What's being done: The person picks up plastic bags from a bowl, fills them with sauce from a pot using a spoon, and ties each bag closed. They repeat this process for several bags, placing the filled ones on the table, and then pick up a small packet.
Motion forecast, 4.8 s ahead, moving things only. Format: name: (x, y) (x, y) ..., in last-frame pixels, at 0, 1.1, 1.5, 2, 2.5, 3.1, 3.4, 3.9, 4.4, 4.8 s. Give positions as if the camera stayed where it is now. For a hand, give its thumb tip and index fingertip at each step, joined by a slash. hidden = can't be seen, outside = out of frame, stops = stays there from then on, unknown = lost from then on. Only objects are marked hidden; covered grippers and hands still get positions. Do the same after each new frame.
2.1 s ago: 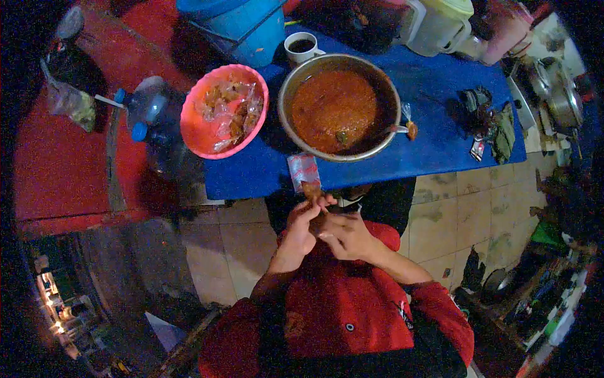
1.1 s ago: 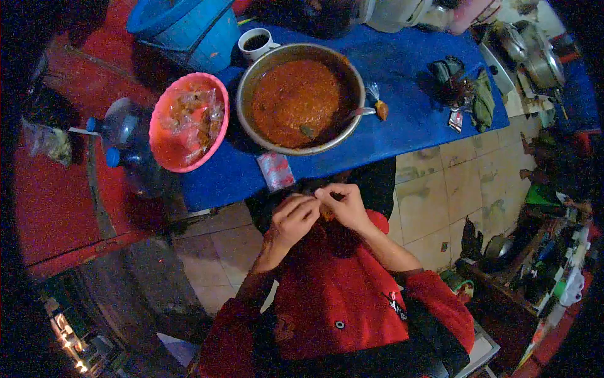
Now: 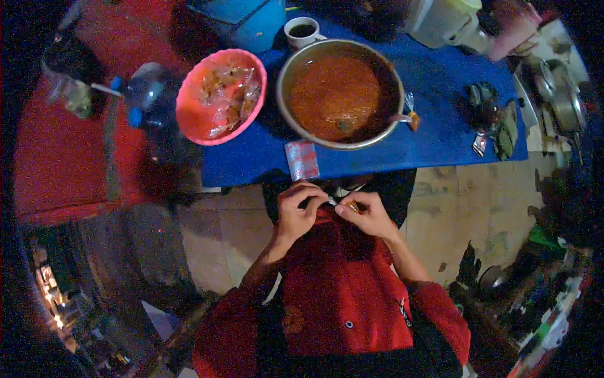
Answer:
small clear plastic sauce bag: (345, 205) (431, 121) stops
small clear plastic sauce bag: hidden (318, 180) (316, 184) (338, 194) (335, 197) (346, 195) (347, 205) (334, 206) (334, 197) (308, 174)
left hand: (320, 194)/(322, 192) (309, 188)/(317, 172) (307, 177)/(312, 172) (337, 198)/(332, 174) (328, 186)/(323, 193) (333, 195)/(334, 198) (334, 195)/(339, 204) (303, 193)/(325, 190) (338, 202)/(342, 177) (313, 180)/(317, 163)
right hand: (338, 209)/(341, 207) (323, 188)/(323, 182) (325, 191)/(326, 191) (343, 179)/(342, 183) (339, 183)/(342, 186) (354, 197)/(365, 196) (359, 198)/(355, 199) (352, 197)/(352, 180) (325, 229)/(328, 201) (412, 113)/(420, 110)

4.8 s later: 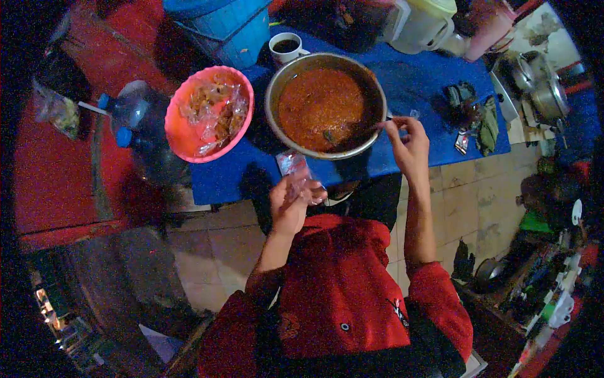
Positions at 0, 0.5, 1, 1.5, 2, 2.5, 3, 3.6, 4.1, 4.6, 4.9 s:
small clear plastic sauce bag: (301, 184) (298, 161) (307, 143) (297, 146) (302, 143) (313, 172) (319, 187) (346, 192) (332, 198) (310, 181) (322, 194)
metal spoon: (373, 127) (357, 107) (332, 140) (353, 115) (344, 136) (368, 132) stops
left hand: (306, 189)/(309, 173) (289, 160)/(293, 139) (322, 139)/(311, 122) (283, 138)/(292, 124) (311, 132)/(300, 116) (307, 166)/(306, 149) (330, 183)/(323, 177) (341, 202)/(351, 197) (325, 205)/(324, 193) (314, 190)/(314, 189) (319, 197)/(319, 190)
right hand: (395, 119)/(403, 115) (380, 86)/(378, 91) (346, 141)/(351, 139) (373, 99)/(374, 100) (367, 139)/(371, 137) (354, 165)/(356, 157) (351, 161)/(356, 150) (367, 151)/(367, 156) (344, 188)/(341, 195) (329, 233)/(332, 227) (333, 203)/(334, 193)

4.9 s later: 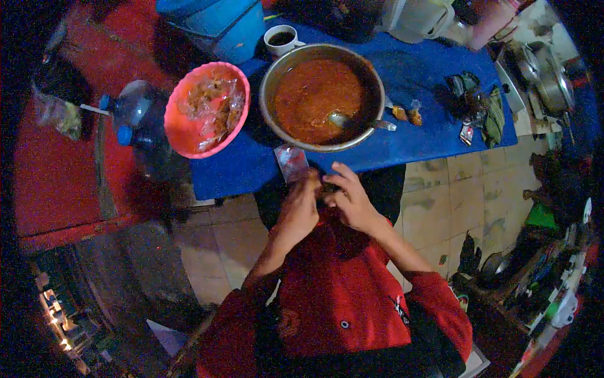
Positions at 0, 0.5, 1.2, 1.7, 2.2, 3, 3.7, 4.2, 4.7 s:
small clear plastic sauce bag: (319, 187) (335, 203) (344, 203) (394, 144) (411, 126) stops
small clear plastic sauce bag: hidden hidden hidden hidden (295, 174) (307, 194) (301, 212) (297, 207) (289, 210)
left hand: (316, 191)/(317, 183) (330, 197)/(331, 193) (338, 199)/(337, 194) (306, 184)/(303, 170) (289, 171)/(289, 169) (288, 185)/(290, 177) (292, 204)/(290, 206) (295, 199)/(292, 198) (279, 207)/(282, 214)
right hand: (330, 196)/(330, 186) (331, 186)/(330, 189) (344, 189)/(342, 193) (389, 145)/(402, 129) (308, 188)/(302, 174) (312, 189)/(319, 190) (293, 199)/(303, 202) (279, 200)/(292, 203) (281, 190)/(289, 195)

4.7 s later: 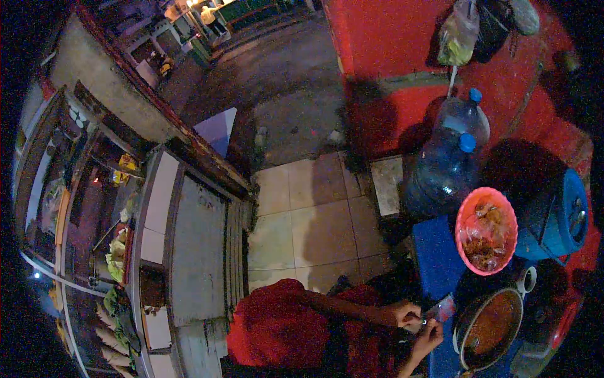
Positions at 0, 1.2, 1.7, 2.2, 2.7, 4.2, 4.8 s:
small clear plastic sauce bag: (416, 324) (417, 333) (417, 338) (421, 344) (436, 344) (415, 336) (423, 331)
left hand: (422, 319)/(413, 319) (423, 324)/(417, 321) (424, 326)/(419, 324) (438, 330)/(425, 329) (448, 332)/(445, 332) (427, 323)/(429, 322) (427, 326)/(423, 324)
right hand: (433, 317)/(427, 322) (428, 327)/(425, 331) (429, 331)/(427, 334) (435, 343)/(430, 345) (444, 346)/(438, 347) (421, 332)/(420, 334) (431, 329)/(426, 333)

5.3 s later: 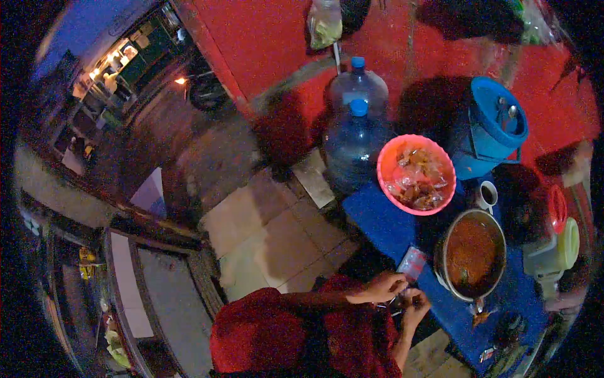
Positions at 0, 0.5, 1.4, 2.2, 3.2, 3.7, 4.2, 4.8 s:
small clear plastic sauce bag: (398, 299) (403, 295) (408, 306) (400, 309) (424, 301) (418, 303) (413, 280) (433, 256)
metal spoon: (475, 292) (475, 292) (475, 292) (475, 292) (475, 292) (475, 292) (473, 294) (478, 269)
left hand: (405, 284)/(400, 284) (409, 284)/(410, 281) (410, 304)/(411, 298) (410, 293)/(404, 298) (430, 291)/(436, 287) (416, 304)/(430, 291) (418, 274)/(422, 271) (433, 253)/(442, 248)
right hand: (410, 289)/(408, 294) (412, 294)/(413, 292) (413, 306)/(411, 309) (407, 321)/(406, 314) (428, 304)/(436, 297) (408, 311)/(423, 297) (485, 302)/(490, 306) (505, 268)/(497, 272)

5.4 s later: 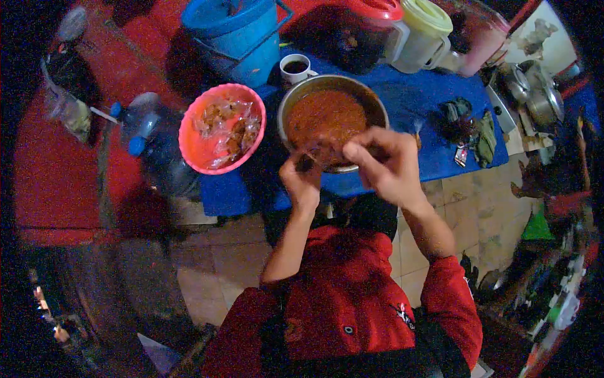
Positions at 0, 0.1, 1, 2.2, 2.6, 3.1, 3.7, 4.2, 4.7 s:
small clear plastic sauce bag: (312, 155) (311, 153) (314, 186) (356, 195) (321, 233) (313, 200) (346, 222) (358, 223) (364, 198)
metal spoon: (336, 152) (336, 157) (366, 145) stops
left hand: (325, 150)/(315, 138) (315, 146)/(307, 137) (326, 183)/(320, 179) (347, 208)/(352, 206) (322, 230)/(327, 221) (325, 208)/(324, 203) (339, 214)/(340, 206) (353, 214)/(351, 209) (319, 205)/(318, 199)
right hand: (347, 148)/(349, 149) (352, 157)/(354, 157) (358, 169)/(363, 163) (378, 159)/(368, 161) (323, 242)/(329, 232) (340, 217)/(344, 216) (345, 212)/(345, 208) (359, 211)/(356, 216) (366, 199)/(366, 198)

